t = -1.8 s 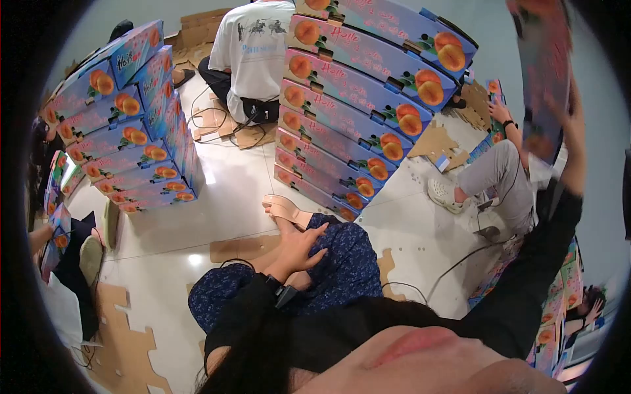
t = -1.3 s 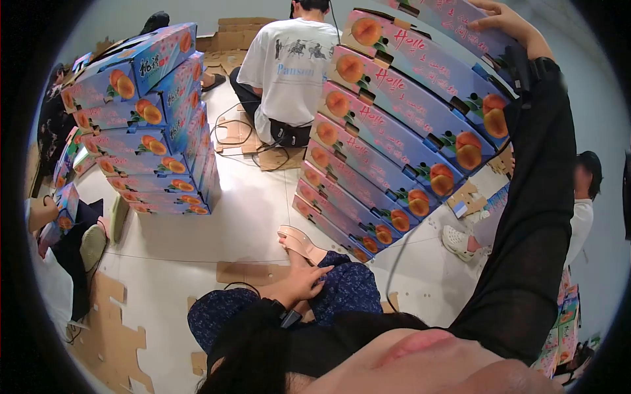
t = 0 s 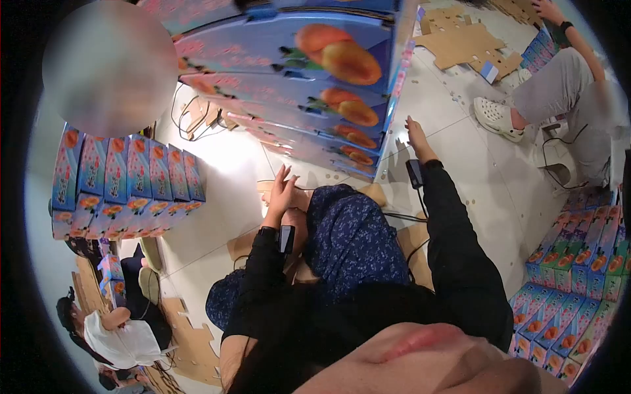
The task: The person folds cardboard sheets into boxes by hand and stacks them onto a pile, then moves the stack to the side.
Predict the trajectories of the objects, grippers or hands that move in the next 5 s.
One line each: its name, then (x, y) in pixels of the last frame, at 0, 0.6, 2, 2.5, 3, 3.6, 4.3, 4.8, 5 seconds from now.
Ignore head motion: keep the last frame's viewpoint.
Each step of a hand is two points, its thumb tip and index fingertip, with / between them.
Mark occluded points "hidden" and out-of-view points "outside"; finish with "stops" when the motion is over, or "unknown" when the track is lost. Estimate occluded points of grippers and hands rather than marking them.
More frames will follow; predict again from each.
tall stack of peach gift boxes: (301, 84) (310, 83) (441, 84) (462, 77) (464, 70) (464, 91) (464, 83) stops
peach gift box with green end: hidden hidden (315, 52) (315, 52) (315, 52) (315, 52) (315, 52) (305, 42) (310, 46)
left hand: (293, 178)/(284, 165) (308, 159)/(308, 138) (369, 169)/(381, 152) (292, 205)/(305, 192) (300, 212)/(310, 205) (300, 205)/(307, 199) (296, 198)/(300, 193) (288, 201)/(288, 195) (287, 200)/(287, 195)
right hand: (406, 116)/(405, 120) (399, 112)/(396, 112) (472, 181)/(470, 181) (362, 180)/(367, 176) (377, 128)/(367, 115) (399, 132)/(389, 118) (362, 111)/(364, 90) (313, 43)/(319, 52) (317, 44)/(323, 48)

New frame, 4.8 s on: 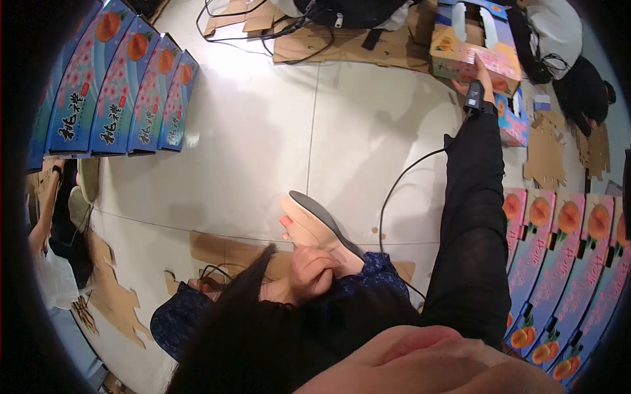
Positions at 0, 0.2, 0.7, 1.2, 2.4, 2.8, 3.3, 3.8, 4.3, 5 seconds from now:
peach gift box with green end: (475, 44) (477, 56) (517, 94) (515, 97) (506, 111) (482, 132) (503, 207) (456, 186) (400, 194) (216, 199)
blue and pink peach gift box: (511, 116) (511, 116) (511, 116) (511, 116) (463, 137) (411, 152) (375, 145) stops
left hand: (326, 265)/(333, 264) (324, 261)/(331, 260) (327, 264)/(336, 263) (330, 261)/(337, 260) (336, 265)/(341, 266) (338, 266)/(339, 268) (311, 297)/(315, 296) (214, 306)/(221, 297) (226, 301)/(232, 291) (222, 307)/(229, 299)
right hand: (477, 52)/(465, 61) (483, 61)/(475, 64) (540, 116)/(525, 118) (522, 108)/(535, 112) (437, 140)/(467, 140) (367, 160)/(409, 133) (476, 226)/(496, 209) (388, 236)/(423, 183) (384, 238)/(435, 185) (289, 219)/(346, 159)

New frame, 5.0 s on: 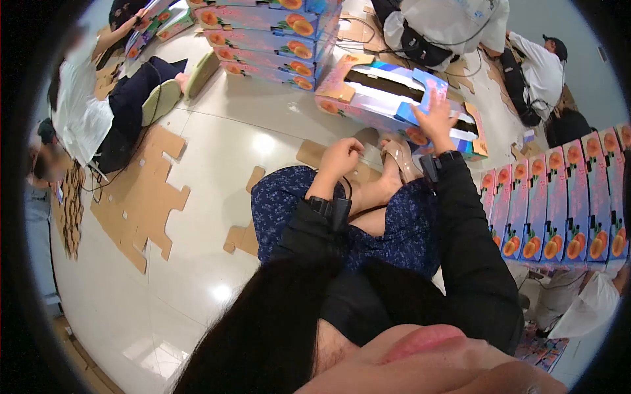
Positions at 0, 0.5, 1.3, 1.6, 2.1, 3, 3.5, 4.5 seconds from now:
blue and pink peach gift box: (459, 130) (461, 128) (472, 135) (472, 122) (490, 126) (414, 174) (423, 183) (431, 197)
left hand: (353, 152)/(359, 149) (353, 159)/(359, 156) (352, 159)/(358, 157) (350, 161)/(355, 158) (366, 163)/(369, 148) (364, 166)/(367, 173) (360, 167)/(373, 173) (331, 157)/(348, 155)
right hand: (411, 109)/(435, 91) (443, 155)/(454, 132) (477, 152)/(471, 134) (485, 157)/(484, 129) (478, 172)/(495, 139) (460, 201)/(475, 189) (365, 202)/(400, 163) (382, 209)/(408, 178)

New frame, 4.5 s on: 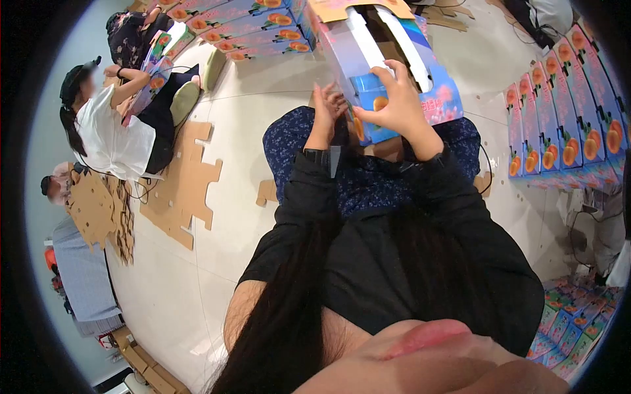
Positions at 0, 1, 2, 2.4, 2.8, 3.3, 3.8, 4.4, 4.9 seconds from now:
blue and pink peach gift box: (385, 69) (370, 63) (374, 64) (379, 25) (370, 13) (362, 20) (354, 13) (362, 16) (362, 16)
left hand: (313, 84)/(336, 84) (332, 88)/(334, 87) (332, 85)/(340, 86) (334, 83)/(346, 86) (345, 77)/(346, 82) (361, 85)/(360, 88) (363, 88)/(362, 90) (369, 103)/(365, 100) (367, 111)/(355, 111)
right hand: (361, 107)/(375, 72) (374, 105)/(385, 69) (372, 70)/(390, 77) (393, 14)/(415, 25) (380, 6)/(397, 13) (369, 8)/(385, 16) outside (394, 170)/(401, 171) (370, 159)/(377, 157)

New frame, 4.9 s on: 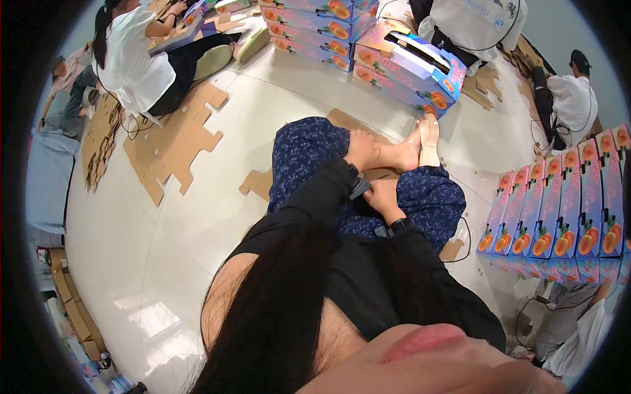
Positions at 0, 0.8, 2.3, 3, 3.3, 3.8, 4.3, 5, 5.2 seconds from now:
left hand: (379, 147)/(368, 142) (380, 147)/(369, 141) (381, 165)/(370, 158) (383, 164)/(372, 160) stops
right hand: (365, 191)/(371, 191) (365, 191)/(372, 193) (359, 222)/(357, 220) (357, 223)/(354, 218) (356, 223)/(354, 218) (359, 223)/(359, 218) (356, 223)/(351, 218) (416, 107)/(428, 92) (423, 92)/(443, 72)

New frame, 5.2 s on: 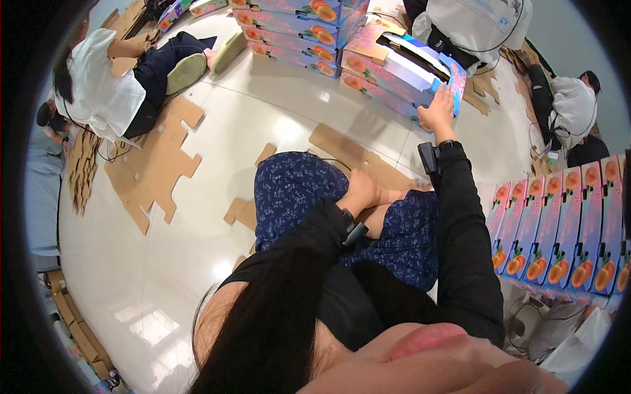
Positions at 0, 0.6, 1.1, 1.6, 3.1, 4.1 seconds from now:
left hand: (379, 190)/(368, 187) (391, 205)/(379, 201) (392, 202)/(396, 190) (388, 207)/(387, 198) (392, 202)/(387, 197) (392, 201)/(389, 194)
right hand: (420, 106)/(444, 84) (410, 102)/(426, 93) (362, 79)/(373, 48) (359, 85)/(374, 55) (441, 74)/(446, 74) (432, 74)/(441, 71)

